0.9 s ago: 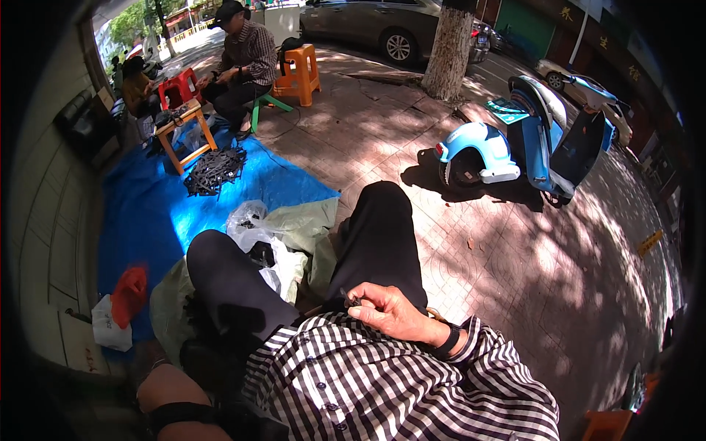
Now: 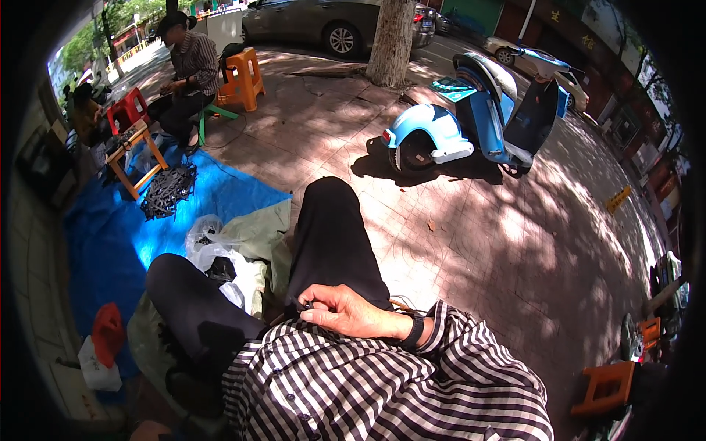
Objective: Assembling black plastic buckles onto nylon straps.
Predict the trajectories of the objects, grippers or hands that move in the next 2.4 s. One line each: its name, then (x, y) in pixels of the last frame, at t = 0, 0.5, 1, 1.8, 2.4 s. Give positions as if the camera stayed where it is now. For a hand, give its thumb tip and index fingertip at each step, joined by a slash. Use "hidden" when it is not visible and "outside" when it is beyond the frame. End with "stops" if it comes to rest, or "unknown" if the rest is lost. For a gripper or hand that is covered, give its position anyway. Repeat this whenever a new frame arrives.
small black plastic buckle: (303, 306) (313, 313) (284, 306) (308, 316) (310, 324)
black nylon strap: hidden hidden (254, 278) (266, 300) (258, 311)
right hand: (307, 316)/(305, 309) (311, 326)/(305, 316) (291, 328)/(292, 315) (313, 326)/(315, 312) (313, 332)/(307, 313)

